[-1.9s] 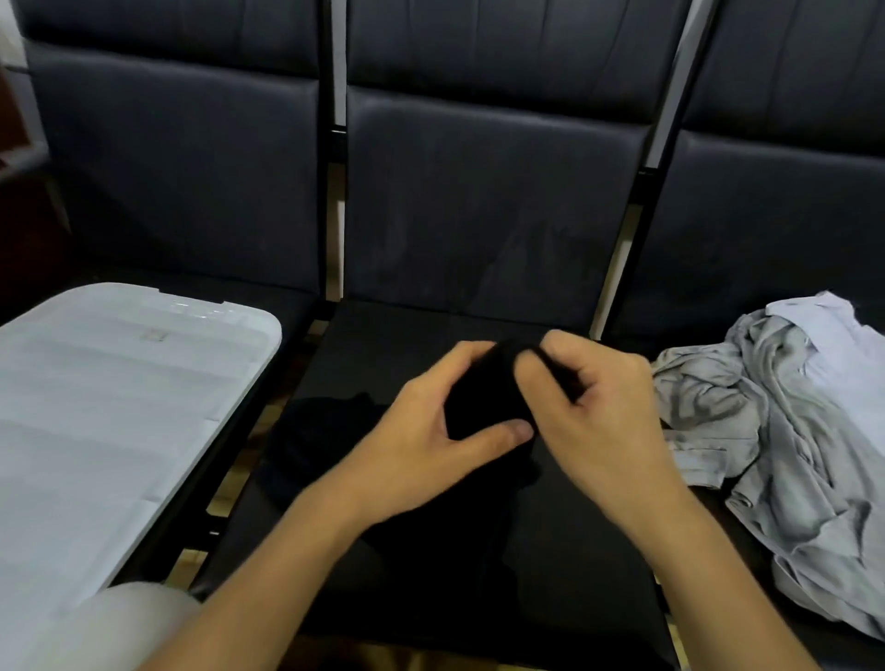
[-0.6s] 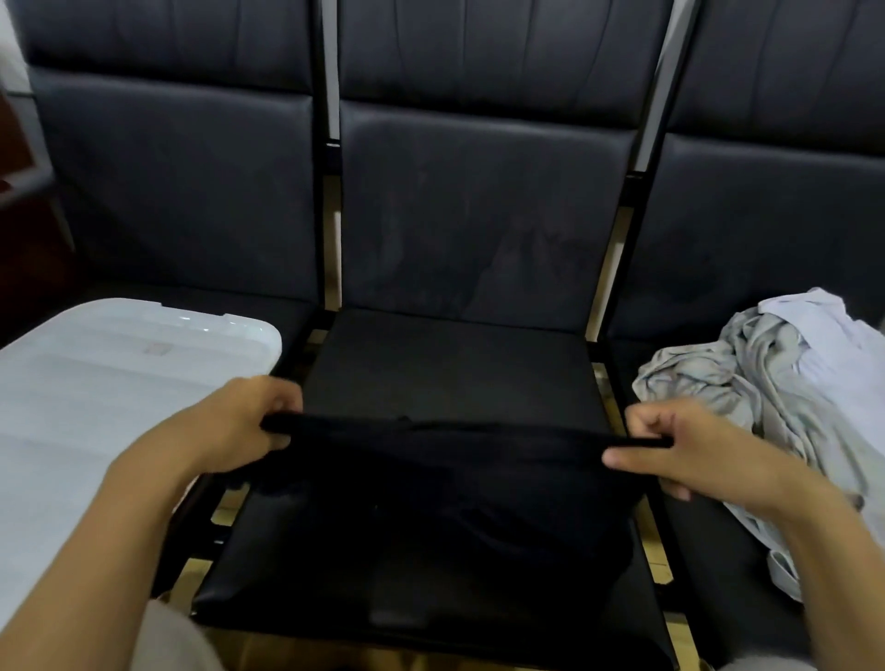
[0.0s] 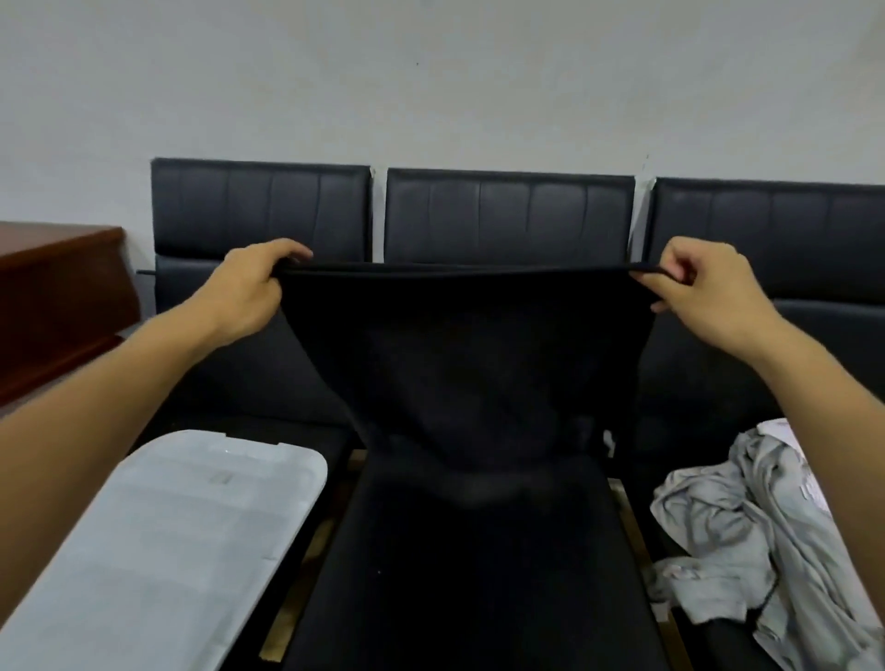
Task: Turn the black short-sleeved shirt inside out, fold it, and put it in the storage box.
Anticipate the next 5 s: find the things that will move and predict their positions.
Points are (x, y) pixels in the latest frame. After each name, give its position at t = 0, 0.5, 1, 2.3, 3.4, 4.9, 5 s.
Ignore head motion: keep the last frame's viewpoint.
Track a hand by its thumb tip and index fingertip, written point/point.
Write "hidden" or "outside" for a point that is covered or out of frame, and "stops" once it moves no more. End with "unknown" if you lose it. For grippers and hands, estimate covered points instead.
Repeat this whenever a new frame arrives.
black shirt: (470, 360) (445, 584) (481, 579) (580, 555) (462, 544) (530, 486) (534, 545)
left hand: (255, 285)/(304, 254) (273, 647)/(318, 614) (560, 554)/(567, 527) (660, 486)/(650, 481) (495, 475)/(533, 470) (286, 344)/(267, 348) (211, 411)/(260, 387)
right hand: (638, 270)/(680, 281) (573, 668)/(582, 665) (619, 548)/(624, 557) (697, 550)/(702, 565) (560, 616)/(573, 578) (865, 351)/(833, 384) (880, 392)/(830, 414)

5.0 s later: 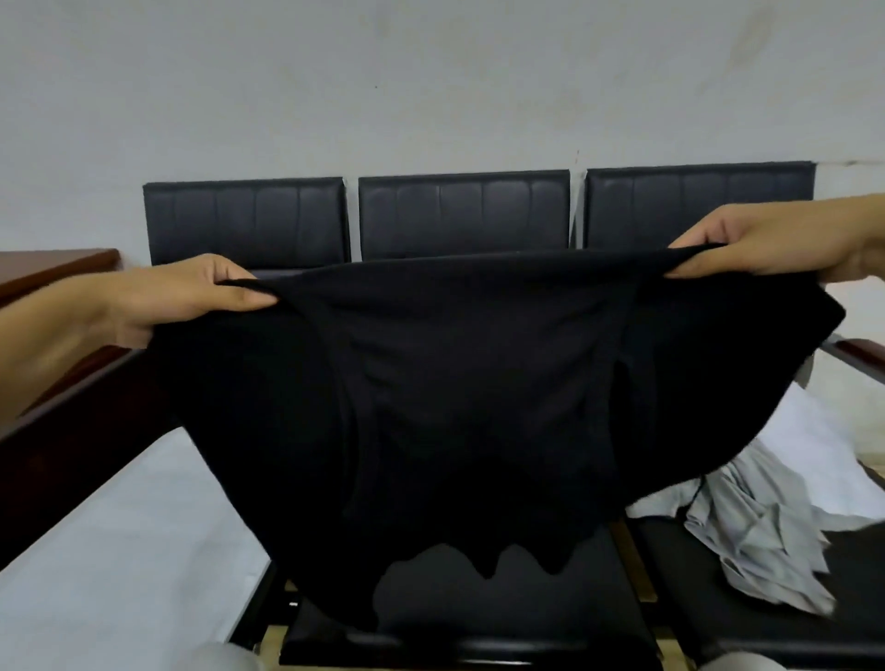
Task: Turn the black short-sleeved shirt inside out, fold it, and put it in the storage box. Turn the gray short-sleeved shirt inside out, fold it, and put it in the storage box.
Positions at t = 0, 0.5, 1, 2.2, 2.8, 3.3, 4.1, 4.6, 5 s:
black shirt: (470, 401) (474, 515) (470, 498) (519, 509) (545, 545) (381, 482) outside outside hidden
left hand: (266, 321)/(283, 328) (364, 416)/(358, 422) (368, 410)/(377, 401) (413, 504)/(424, 501) (549, 506)/(532, 479) (346, 470)/(347, 447) outside outside (420, 510)/(424, 517)
right hand: (666, 286)/(651, 307) (578, 398)/(573, 407) (561, 379)/(552, 375) (475, 486)/(486, 515) (573, 540)/(598, 548) (442, 476)/(445, 467) outside outside (446, 499)/(454, 512)

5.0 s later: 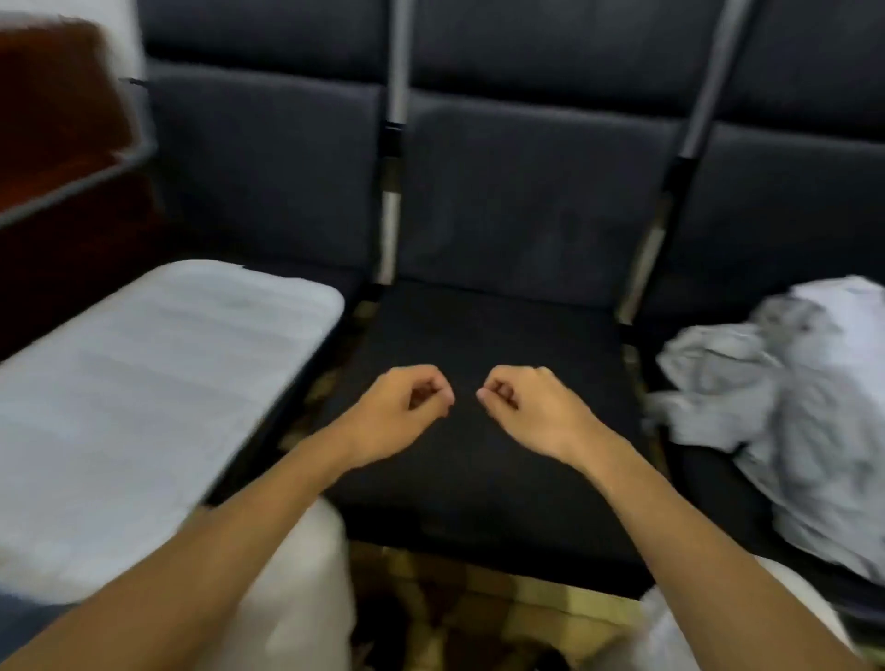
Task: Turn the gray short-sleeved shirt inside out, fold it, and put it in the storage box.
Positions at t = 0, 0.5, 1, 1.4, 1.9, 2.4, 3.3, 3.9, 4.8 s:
gray shirt: (716, 385) (716, 385) (710, 356) (663, 265) (484, 403) (475, 445) (516, 342) (493, 291) (527, 420)
left hand: (446, 400)/(450, 408) (610, 427)/(617, 434) (551, 396)/(556, 399) (584, 409)/(562, 305) (477, 345)/(498, 343) (507, 350)/(522, 382) (366, 316)/(385, 320) (305, 305)/(341, 293) (619, 387)/(614, 348)
right hand: (479, 393)/(485, 409) (766, 454)/(817, 430) (713, 373)/(717, 364) (724, 213)/(661, 205) (699, 309)/(679, 338) (488, 414)/(477, 364) (648, 190)/(654, 227) (625, 272)/(629, 298) (662, 415)/(666, 412)

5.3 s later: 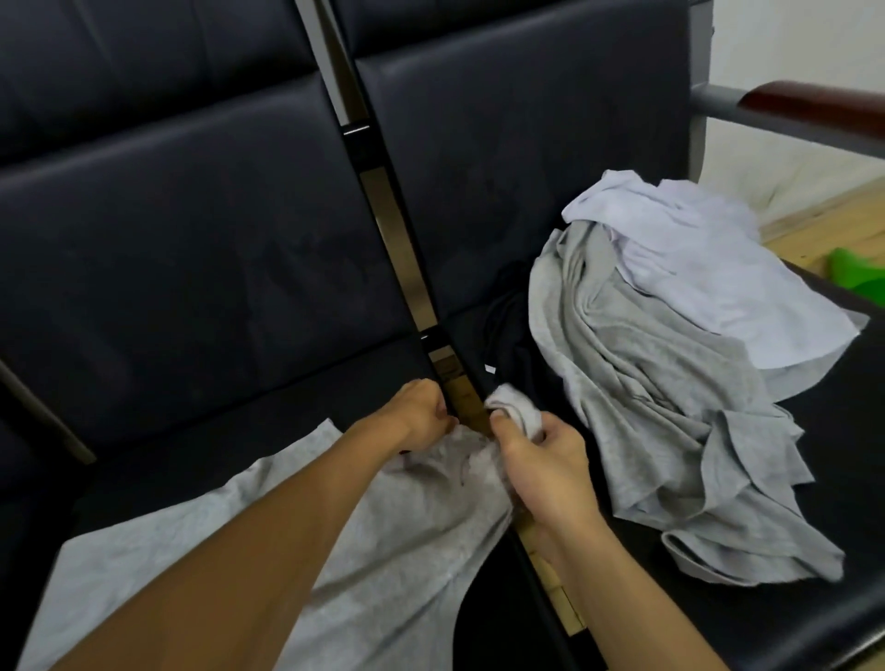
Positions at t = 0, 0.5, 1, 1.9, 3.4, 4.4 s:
gray shirt: (373, 553) (371, 566) (360, 527) (278, 619) hidden (156, 670)
left hand: (454, 416)/(441, 425) (442, 439)/(442, 441) (413, 355)/(429, 325) (318, 448)/(346, 455) unknown
right hand: (492, 410)/(492, 425) (544, 388)/(538, 391) (565, 346)/(569, 402) (397, 568)/(409, 569) unknown

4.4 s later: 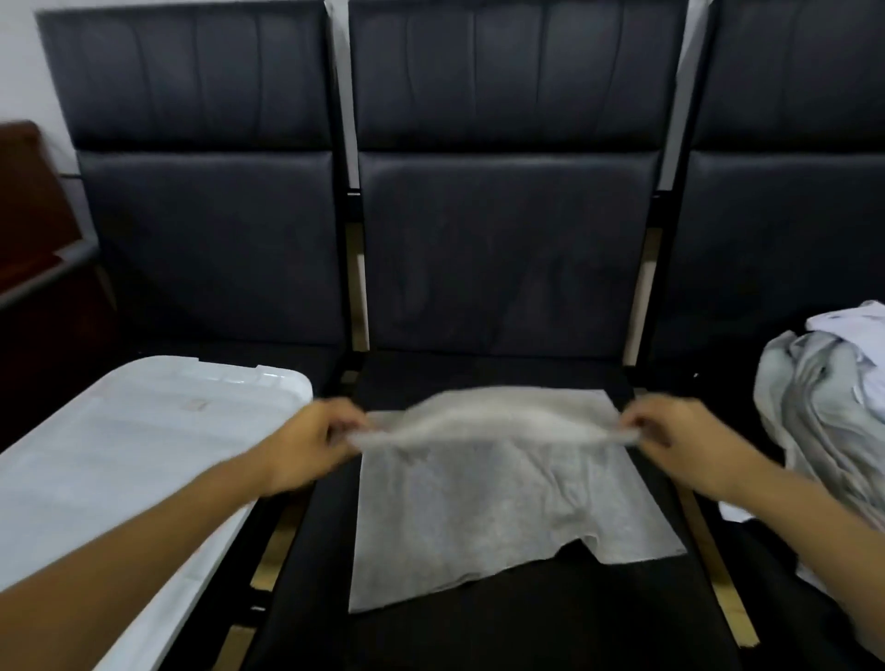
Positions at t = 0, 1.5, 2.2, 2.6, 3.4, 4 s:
gray shirt: (498, 477) (549, 530) hidden hidden outside hidden
gray shirt: (816, 415) (816, 415) hidden hidden hidden outside
left hand: (365, 452)/(384, 445) (542, 472)/(514, 445) outside unknown
right hand: (640, 440)/(617, 439) (603, 522)/(621, 513) outside outside (189, 663)/(207, 660) (842, 566)/outside

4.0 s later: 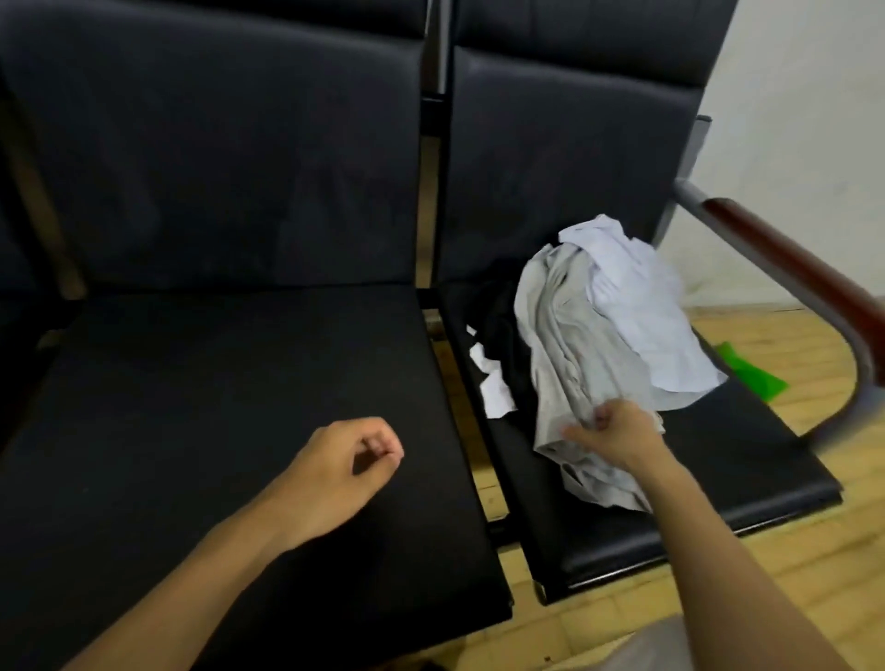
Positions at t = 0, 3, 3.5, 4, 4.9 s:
gray shirt: (588, 374) (83, 592) outside (10, 600) (137, 557)
left hand: (401, 459)/(409, 464) (21, 352)/(76, 395) unknown
right hand: (565, 436)/(596, 445) (278, 463)/(276, 392) (245, 463)/(261, 472) (218, 503)/(206, 467) (388, 389)/(390, 406)

